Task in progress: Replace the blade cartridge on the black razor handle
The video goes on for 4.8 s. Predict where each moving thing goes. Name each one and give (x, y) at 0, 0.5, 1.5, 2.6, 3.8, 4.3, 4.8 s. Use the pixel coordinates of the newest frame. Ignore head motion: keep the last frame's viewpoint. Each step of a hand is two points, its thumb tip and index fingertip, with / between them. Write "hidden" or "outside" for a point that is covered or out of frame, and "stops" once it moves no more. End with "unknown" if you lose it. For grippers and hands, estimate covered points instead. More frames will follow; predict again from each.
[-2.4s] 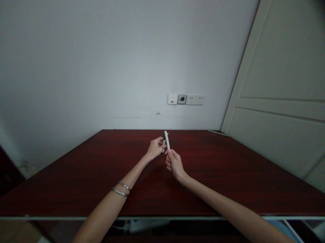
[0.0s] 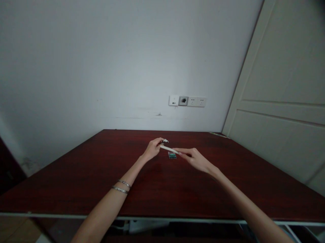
white toothbrush: (173, 151) (174, 149) (174, 148) (173, 137) (172, 136) (174, 134) (175, 133)
left hand: (162, 144)/(166, 142) (163, 144)/(166, 142) (163, 144)/(165, 142) (172, 147)/(169, 144) (167, 144)/(165, 145) stops
right hand: (181, 151)/(174, 145) (181, 150)/(174, 145) (182, 149)/(175, 146) (177, 148)/(171, 139) (176, 139)/(172, 135) stops

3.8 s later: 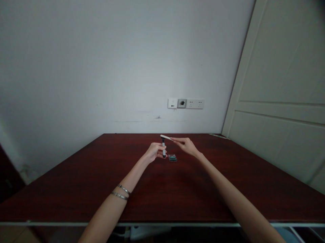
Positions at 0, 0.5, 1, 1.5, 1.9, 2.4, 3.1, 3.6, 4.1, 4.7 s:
white toothbrush: (172, 139) (174, 137) (174, 136) (173, 140) (176, 138) (175, 142) (177, 141) (171, 145) stops
right hand: (176, 142)/(172, 138) (177, 141)/(174, 137) (175, 141)/(172, 136) (176, 142)/(172, 138) (178, 142)/(175, 138) (178, 145)/(175, 139) (179, 145)/(176, 140) (173, 148)/(172, 153) (173, 152)/(172, 155) (171, 153)/(169, 156)

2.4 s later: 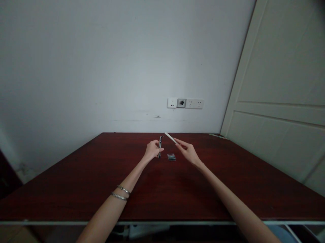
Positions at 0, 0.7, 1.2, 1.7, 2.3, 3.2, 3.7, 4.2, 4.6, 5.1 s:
white toothbrush: (174, 141) (176, 141) (170, 144) (171, 147) (170, 146) (176, 148) (170, 152) (173, 148) (168, 153) (166, 151)
left hand: (164, 150)/(161, 147) (163, 148)/(162, 145) (162, 146)/(164, 142) (165, 147)/(165, 143) (165, 149)/(165, 144) (162, 144)/(164, 141) (162, 145)/(164, 142) stops
right hand: (177, 144)/(174, 138) (178, 144)/(176, 140) (172, 148)/(171, 152) (172, 151)/(171, 154) (170, 152)/(169, 155) (181, 152)/(176, 146) (175, 161)/(171, 151) (173, 161)/(171, 150) (171, 164)/(169, 152) (170, 159)/(166, 148)

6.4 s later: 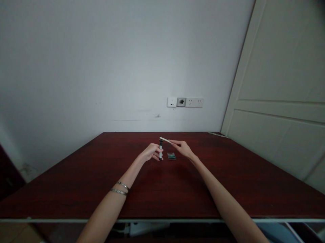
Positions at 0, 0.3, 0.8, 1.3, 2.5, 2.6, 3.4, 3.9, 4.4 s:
black and silver razor handle: (160, 149) (162, 150) (158, 144) (158, 141) (161, 144) stops
white toothbrush: (171, 142) (172, 142) (178, 139) (176, 146) (176, 164) stops
left hand: (164, 151)/(162, 151) (165, 152)/(163, 151) (161, 146)/(161, 145) (162, 143)/(161, 142) (164, 147)/(163, 145) stops
right hand: (172, 144)/(169, 140) (173, 143)/(170, 140) (178, 140)/(177, 139) (178, 148)/(176, 147) (176, 156)/(174, 155) (175, 151)/(173, 151) (171, 155)/(170, 156) (171, 155)/(171, 156) (171, 151)/(170, 153)

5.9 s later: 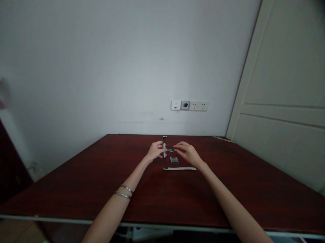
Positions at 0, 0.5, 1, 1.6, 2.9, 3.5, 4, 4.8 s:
razor blade cartridge: (171, 151) (170, 149) (174, 146) (170, 138) (169, 138) stops
right hand: (176, 150)/(173, 147) (174, 152)/(170, 150) (177, 144)/(175, 145) (173, 137)/(171, 138) (172, 137)/(170, 138) (171, 137)/(169, 139) (170, 137)/(169, 140) (172, 140)/(170, 143)

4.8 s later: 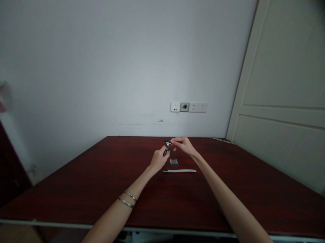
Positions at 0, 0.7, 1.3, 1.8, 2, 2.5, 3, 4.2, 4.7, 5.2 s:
black and silver razor handle: (166, 149) (159, 146) (160, 150) (163, 157) (163, 159) stops
razor blade cartridge: (168, 142) (157, 135) (159, 138) (163, 148) (162, 151) (162, 151) (160, 152) hidden hidden hidden
razor blade cartridge: (157, 158) (157, 158) (157, 158) (157, 158) (154, 155) (156, 156) (155, 153) (168, 152) (169, 145) (168, 146)
left hand: (169, 152)/(169, 151) (163, 143)/(163, 143) (164, 146)/(165, 149) (155, 155)/(155, 150) (157, 158)/(158, 152) (157, 159)/(160, 153) (158, 157)/(159, 150) (168, 156)/(170, 146) (167, 148)/(166, 147) (166, 147)/(166, 148)
right hand: (172, 142)/(170, 145) (171, 146)/(172, 151) (160, 156)/(164, 160) (163, 161)/(166, 160) (162, 163)/(165, 162) (163, 164)/(165, 163) (165, 156)/(169, 160) (169, 150)/(168, 152) (171, 144)/(170, 145) (169, 144)/(168, 145)

